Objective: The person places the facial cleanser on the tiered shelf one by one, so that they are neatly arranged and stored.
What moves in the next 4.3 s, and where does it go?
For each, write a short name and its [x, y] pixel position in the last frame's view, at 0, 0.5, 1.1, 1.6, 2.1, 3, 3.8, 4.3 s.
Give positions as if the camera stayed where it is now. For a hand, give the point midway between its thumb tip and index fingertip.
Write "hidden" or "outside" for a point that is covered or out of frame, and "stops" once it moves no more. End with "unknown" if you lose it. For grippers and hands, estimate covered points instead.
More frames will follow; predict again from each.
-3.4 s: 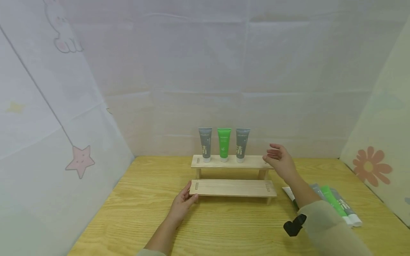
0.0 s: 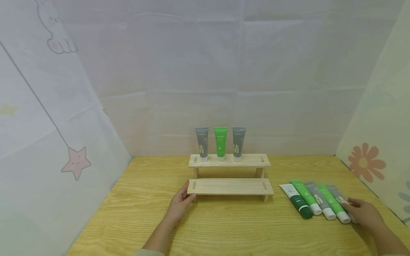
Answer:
gray facial cleanser tube: hidden hidden [346, 190] [341, 178] [325, 168] [293, 151] [266, 145] [259, 144]

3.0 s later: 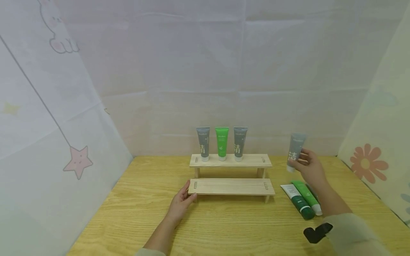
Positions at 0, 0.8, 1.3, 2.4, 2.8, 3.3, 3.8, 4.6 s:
gray facial cleanser tube: [295, 151] [268, 145] [261, 144] stops
right hand: [289, 154] [262, 147] [255, 147] [255, 146] [265, 148] [281, 155] [300, 168] [325, 186]

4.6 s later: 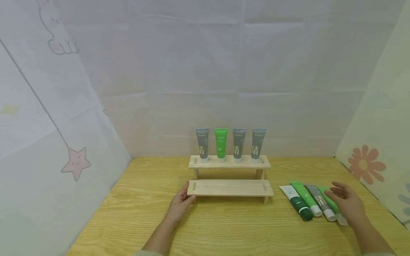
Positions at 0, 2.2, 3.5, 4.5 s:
bright green facial cleanser tube: [332, 204] [336, 193] [307, 175] [264, 170]
right hand: [323, 187] [335, 191] [303, 175] [260, 169]

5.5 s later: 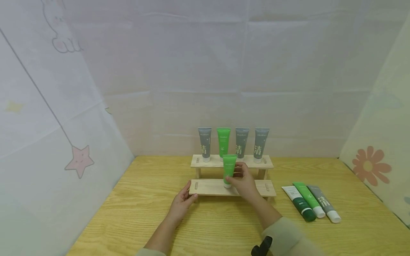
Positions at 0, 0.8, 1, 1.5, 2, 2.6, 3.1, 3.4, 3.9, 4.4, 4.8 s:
bright green facial cleanser tube: [229, 170] [209, 170] [207, 171] stops
right hand: [223, 171] [204, 171] [202, 171] [199, 173] [206, 170] [226, 168] [247, 168] [257, 169] [276, 172] [295, 177] [309, 182]

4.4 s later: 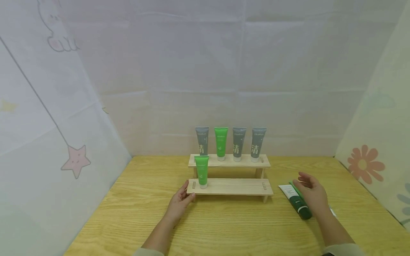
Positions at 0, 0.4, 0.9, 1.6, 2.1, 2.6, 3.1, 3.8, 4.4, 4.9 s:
gray facial cleanser tube: [320, 201] [320, 201] [320, 201] [320, 201] [319, 201] [320, 201] [321, 196] [315, 183] [298, 175] [281, 172]
right hand: [292, 176] [306, 181] [315, 187] [316, 194] [315, 195] [315, 195] [319, 189] [311, 180] [294, 173] [276, 170]

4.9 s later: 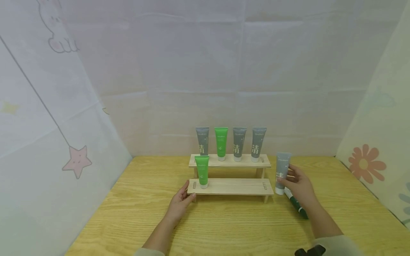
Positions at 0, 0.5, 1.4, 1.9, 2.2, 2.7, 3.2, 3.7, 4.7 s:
gray facial cleanser tube: [282, 172] [262, 170] [236, 170] [226, 170] [222, 171] stops
right hand: [277, 170] [257, 168] [231, 168] [220, 168] [217, 168] [217, 169] [223, 169] [241, 170] [289, 177]

